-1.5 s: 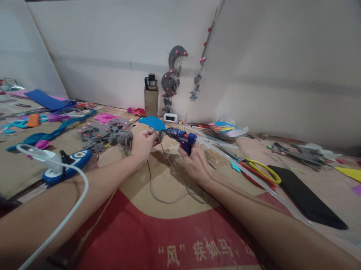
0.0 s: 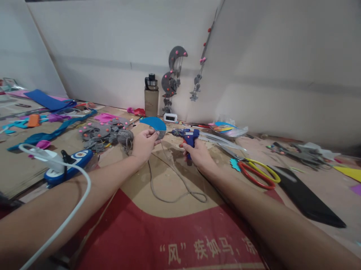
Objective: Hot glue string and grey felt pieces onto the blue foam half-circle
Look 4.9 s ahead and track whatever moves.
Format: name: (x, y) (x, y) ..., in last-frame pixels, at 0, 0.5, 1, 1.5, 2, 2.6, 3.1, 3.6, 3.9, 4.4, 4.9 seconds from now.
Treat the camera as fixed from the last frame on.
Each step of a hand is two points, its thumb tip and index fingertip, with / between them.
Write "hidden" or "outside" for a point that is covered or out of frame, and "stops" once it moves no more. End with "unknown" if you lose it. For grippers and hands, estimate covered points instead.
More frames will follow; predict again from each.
blue foam half-circle with grey wrapped end: (155, 124) (166, 130) (174, 132) (170, 129) (170, 129) (170, 129) (170, 130) (169, 130) (169, 131) (170, 132) (173, 133)
blue hot glue gun: (188, 137) (189, 144) (199, 145) hidden hidden hidden hidden hidden hidden hidden hidden
left hand: (161, 131)/(157, 134) (169, 138)/(167, 139) (170, 140)/(173, 138) (175, 138)/(171, 137) (173, 137)/(170, 139) (173, 138)/(171, 140) (172, 139)/(171, 140) (171, 139)/(170, 139) (170, 139)/(171, 140) (170, 140)/(172, 141) (174, 140)/(174, 143)
right hand: (183, 144)/(184, 143) (188, 144)/(195, 147) (171, 144)/(175, 141) (180, 141)/(179, 144) (185, 138)/(183, 140) (184, 139)/(181, 141) (182, 139)/(183, 142) (182, 140)/(182, 143) (181, 140)/(182, 144) (180, 140)/(182, 145) (183, 140)/(183, 144)

